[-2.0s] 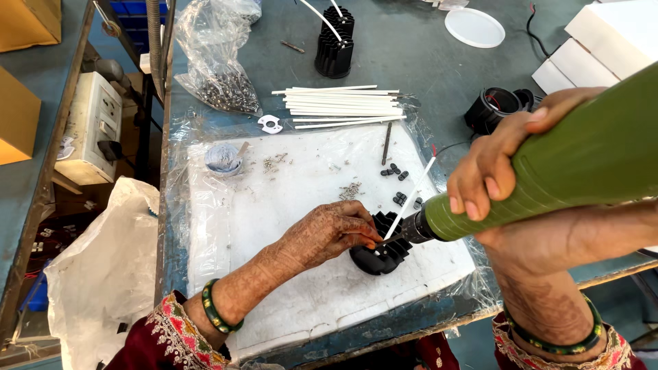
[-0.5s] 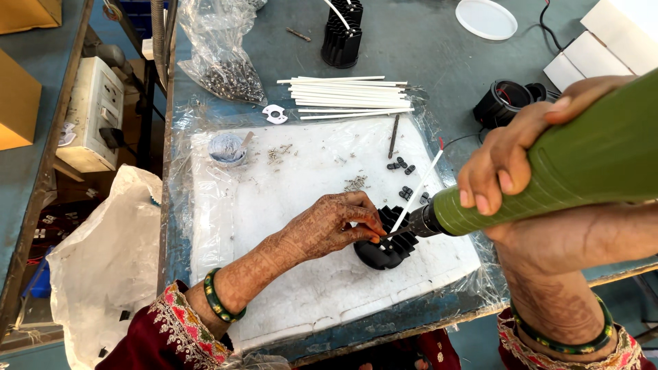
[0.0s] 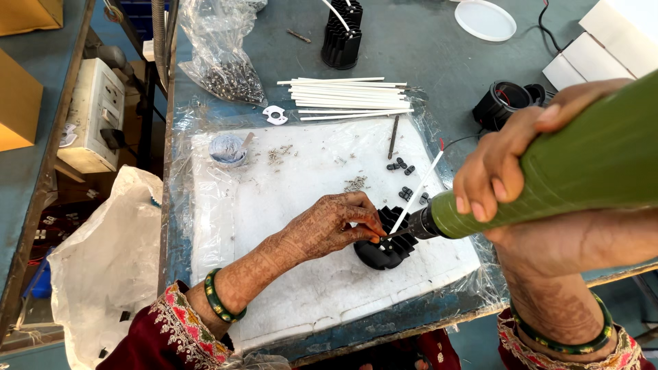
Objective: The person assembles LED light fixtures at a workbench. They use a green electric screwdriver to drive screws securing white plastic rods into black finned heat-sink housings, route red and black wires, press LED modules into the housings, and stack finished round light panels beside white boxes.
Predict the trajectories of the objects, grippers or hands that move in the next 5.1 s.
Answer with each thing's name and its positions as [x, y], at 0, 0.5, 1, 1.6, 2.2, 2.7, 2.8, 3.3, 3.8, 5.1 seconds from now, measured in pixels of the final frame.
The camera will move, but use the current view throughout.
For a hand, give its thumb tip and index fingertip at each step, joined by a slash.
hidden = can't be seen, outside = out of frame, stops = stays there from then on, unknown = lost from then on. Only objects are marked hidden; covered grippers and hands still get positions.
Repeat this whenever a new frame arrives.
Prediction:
green electric screwdriver: [560, 170] [551, 144] [538, 124] [555, 148] [593, 153] [619, 191] [630, 198] outside [628, 163] [609, 158]
left hand: [373, 242]/[382, 235] [369, 254]/[382, 217] [380, 273]/[391, 211] [388, 275]/[382, 215] [390, 275]/[374, 218] [390, 277]/[371, 219] [389, 279]/[370, 220] [386, 277]/[372, 218] [386, 278]/[371, 219] [391, 275]/[372, 215]
right hand: outside/[535, 139] outside/[514, 144] outside/[467, 134] outside/[472, 139] outside/[472, 155] outside/[473, 188] outside/[482, 191] outside/[546, 166] outside/[553, 184] outside/[523, 177]

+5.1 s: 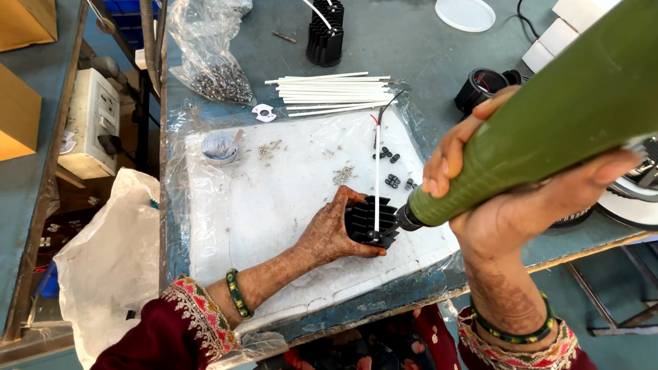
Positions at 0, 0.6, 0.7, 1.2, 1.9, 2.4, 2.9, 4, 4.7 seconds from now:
green electric screwdriver: [540, 118] [566, 140] [556, 126] [525, 151] [463, 191] [468, 200] [460, 207] [455, 228] [515, 101]
black finned housing with white sleeve: [370, 223] [367, 226] [367, 225] [370, 229] [379, 236] [380, 234] [384, 233] [385, 237] [377, 227]
left hand: [380, 256]/[360, 201] [381, 259]/[362, 204] [380, 258]/[360, 204] [382, 260]/[364, 203] [385, 261]/[366, 213] [385, 261]/[366, 213] [386, 262]/[366, 214] [384, 257]/[369, 212] [381, 258]/[364, 200]
right hand: [628, 198]/[479, 145] [657, 199]/[496, 142] [631, 189]/[492, 140] [617, 208]/[505, 166] [503, 224]/[529, 215] [542, 167]/[532, 215] [530, 220]/[535, 224] [545, 228]/[547, 241] [595, 69]/[536, 64]

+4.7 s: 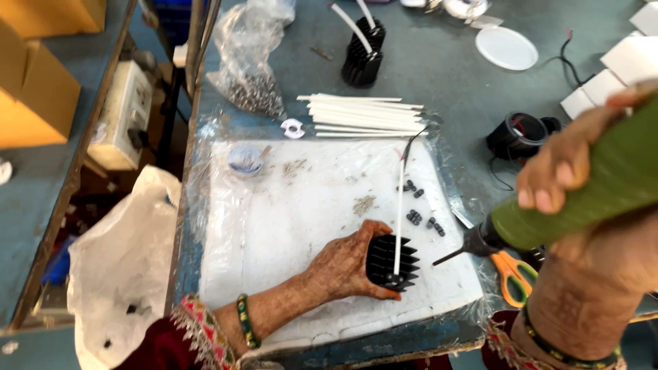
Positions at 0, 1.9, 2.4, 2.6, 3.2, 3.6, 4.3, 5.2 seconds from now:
green electric screwdriver: [581, 190] outside stops
black finned housing with white sleeve: [391, 261] [401, 55] stops
black finned LED housing with red and black wires: [516, 136] [516, 136] [522, 151] [514, 190] [423, 231] [431, 242] [420, 237] [413, 229]
left hand: [395, 301]/[383, 235] [538, 102]/[518, 37] [518, 174]/[556, 117] [517, 222]/[550, 167] [434, 261]/[432, 204] [439, 267]/[431, 211] [436, 267]/[431, 225] [409, 221]/[414, 216]
right hand: outside/[602, 145] [406, 253]/[404, 250] [426, 248]/[421, 245] [483, 254]/[454, 233] [458, 237]/[446, 218] [467, 243]/[461, 226] [469, 236]/[458, 227] [472, 237]/[457, 220]

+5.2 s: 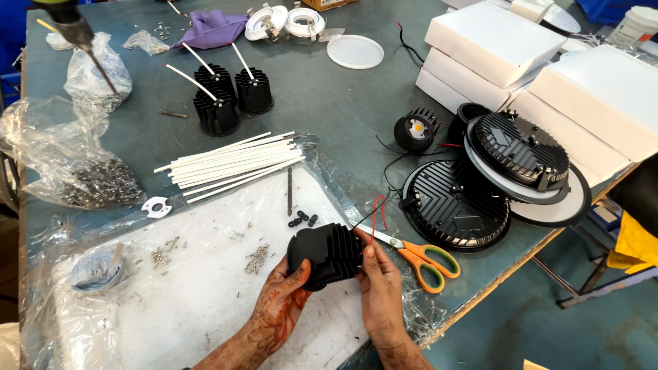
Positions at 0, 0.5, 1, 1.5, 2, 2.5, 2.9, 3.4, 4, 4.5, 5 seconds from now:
black finned LED housing with red and black wires: [325, 256] [326, 259] [327, 255] [325, 266] [323, 268] [324, 302] [326, 301] [324, 303] [330, 301] [327, 306] [327, 309]
left hand: [304, 258]/[314, 246] [307, 259]/[318, 249] [299, 257]/[316, 248] [310, 265]/[320, 252] [298, 257]/[313, 257] [297, 289]/[283, 266] [333, 344]/[335, 287] [333, 340]/[338, 287] [359, 317]/[372, 297] [359, 321]/[369, 308] [359, 307]/[373, 296]
right hand: [370, 245]/[356, 231] [374, 247]/[368, 238] [380, 256]/[371, 254] [372, 245]/[368, 253] [368, 244]/[360, 246] [374, 282]/[365, 288] [363, 291]/[358, 286] [447, 300]/[434, 290] [435, 262]/[417, 252] [532, 195]/[473, 185] [554, 152]/[483, 165]

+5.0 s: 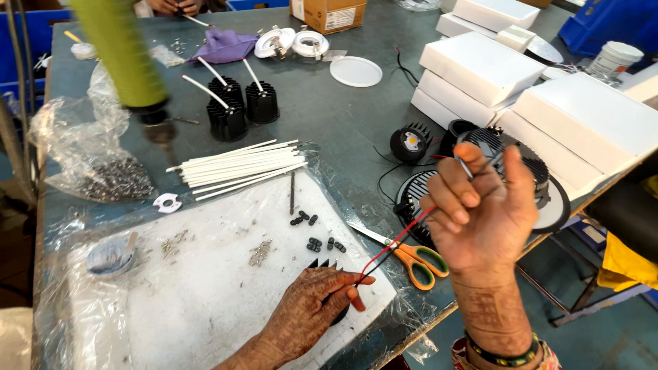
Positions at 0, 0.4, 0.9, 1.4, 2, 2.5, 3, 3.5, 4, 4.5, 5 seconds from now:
long white sleeve tube: hidden hidden hidden [271, 173] [263, 180] [264, 138] [310, 172] [310, 172] [307, 165] [310, 170] [343, 134]
left hand: [356, 291]/[369, 284] [371, 231]/[391, 241] [371, 233]/[381, 231] [262, 178]/[255, 167] [236, 197]/[235, 190] [291, 171]/[293, 170] [326, 184]/[328, 187] [325, 185]/[328, 187] [339, 194]/[336, 191] [347, 202]/[341, 198] [382, 247]/[384, 239]
right hand: [520, 149]/[463, 159] [438, 152]/[369, 120] [379, 210]/[371, 202] [471, 216]/[447, 206] [519, 282]/[499, 272] [450, 287]/[449, 274] [412, 301]/[410, 293] [415, 297]/[411, 289] [400, 272]/[400, 260] [388, 258]/[392, 247] [377, 271]/[409, 247]

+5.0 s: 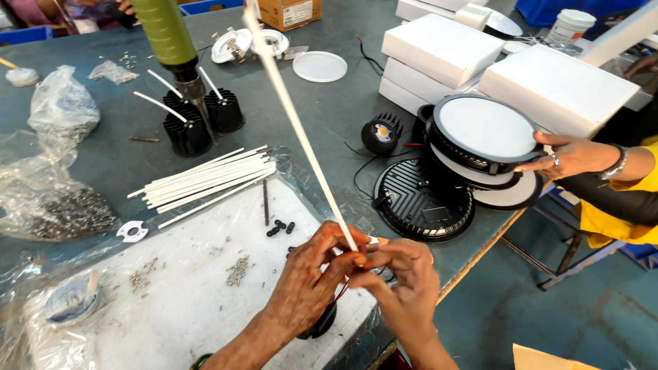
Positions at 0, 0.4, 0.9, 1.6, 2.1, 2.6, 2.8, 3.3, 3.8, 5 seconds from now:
black finned LED housing with red and black wires: [319, 317] [319, 317] [319, 317] [319, 317] [319, 317] [319, 317] [319, 317] [308, 317] stops
long white sleeve tube: [303, 139] [303, 140] [516, 198] [453, 137] [427, 140] [419, 163] [400, 169] [477, 254] [472, 251] [376, 231]
left hand: [356, 252]/[359, 242] [335, 285]/[345, 258] [355, 286]/[369, 253] [351, 270]/[341, 268] [357, 264]/[358, 279] [352, 259]/[352, 274] [354, 270]/[348, 284] [334, 316]/[339, 289] [330, 322]/[327, 310] [315, 307]/[318, 281]
right hand: [357, 275]/[386, 246] [357, 305]/[353, 300] [356, 285]/[354, 284] [340, 298]/[338, 289] [340, 310]/[340, 290] [341, 301]/[338, 293] [343, 299]/[345, 282] [395, 281]/[395, 259] [378, 289]/[373, 276] [332, 293]/[343, 283]

